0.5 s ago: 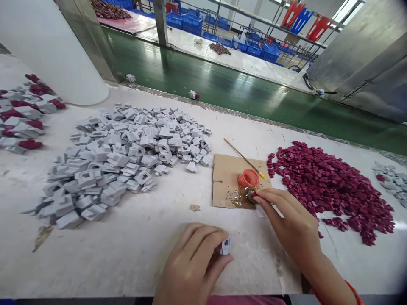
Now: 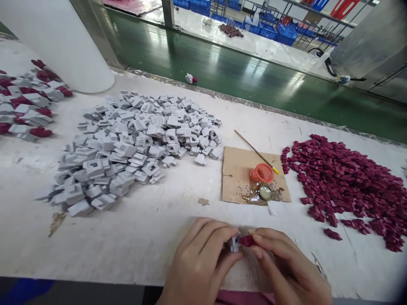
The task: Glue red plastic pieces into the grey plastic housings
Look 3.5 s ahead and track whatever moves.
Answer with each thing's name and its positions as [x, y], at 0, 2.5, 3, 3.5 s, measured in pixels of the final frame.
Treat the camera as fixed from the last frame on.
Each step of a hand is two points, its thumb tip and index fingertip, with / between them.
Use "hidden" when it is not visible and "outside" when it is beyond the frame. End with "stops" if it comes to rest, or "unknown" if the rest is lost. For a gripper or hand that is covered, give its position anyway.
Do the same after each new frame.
grey plastic housing: hidden [227, 231] [233, 246] [238, 259]
left hand: [236, 249]/[238, 235] [222, 213]/[224, 215] unknown

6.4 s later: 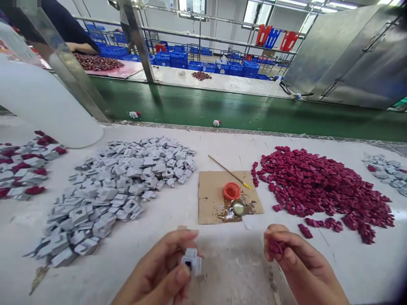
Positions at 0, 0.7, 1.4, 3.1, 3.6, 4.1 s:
grey plastic housing: [191, 263] [215, 284] [213, 279] hidden hidden hidden
red plastic piece: [276, 247] [237, 205] [223, 270] hidden hidden hidden
grey plastic housing: hidden hidden hidden hidden [199, 249] [199, 265]
red plastic piece: hidden hidden hidden hidden [246, 208] [239, 214]
left hand: [183, 254]/[191, 237] [218, 294]/[221, 270] [222, 280]/[213, 276] [195, 171]/[199, 167] [191, 256]/[213, 248] [205, 273]/[216, 259]
right hand: [283, 250]/[273, 243] [244, 211]/[236, 206] [231, 277]/[224, 270] unknown

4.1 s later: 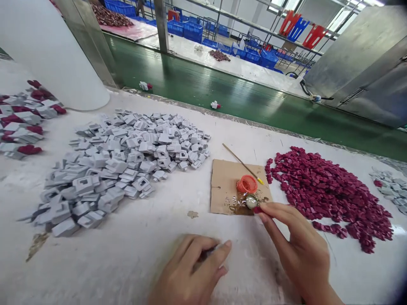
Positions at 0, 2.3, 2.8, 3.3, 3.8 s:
grey plastic housing: hidden hidden [201, 241] [228, 276] [227, 263]
red plastic piece: hidden hidden [270, 205] [254, 200] [239, 259]
left hand: [216, 261]/[229, 250] [189, 174]/[201, 176] [185, 241]/[199, 223] [225, 285]/[235, 260] [220, 266]/[228, 254]

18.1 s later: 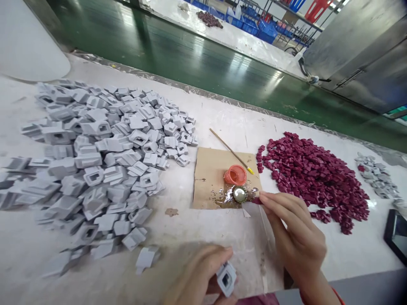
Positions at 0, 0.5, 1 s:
red plastic piece: [258, 200] [245, 194] [250, 201]
right hand: [268, 210]/[260, 200] [256, 203]/[241, 195] [260, 213]/[253, 203]

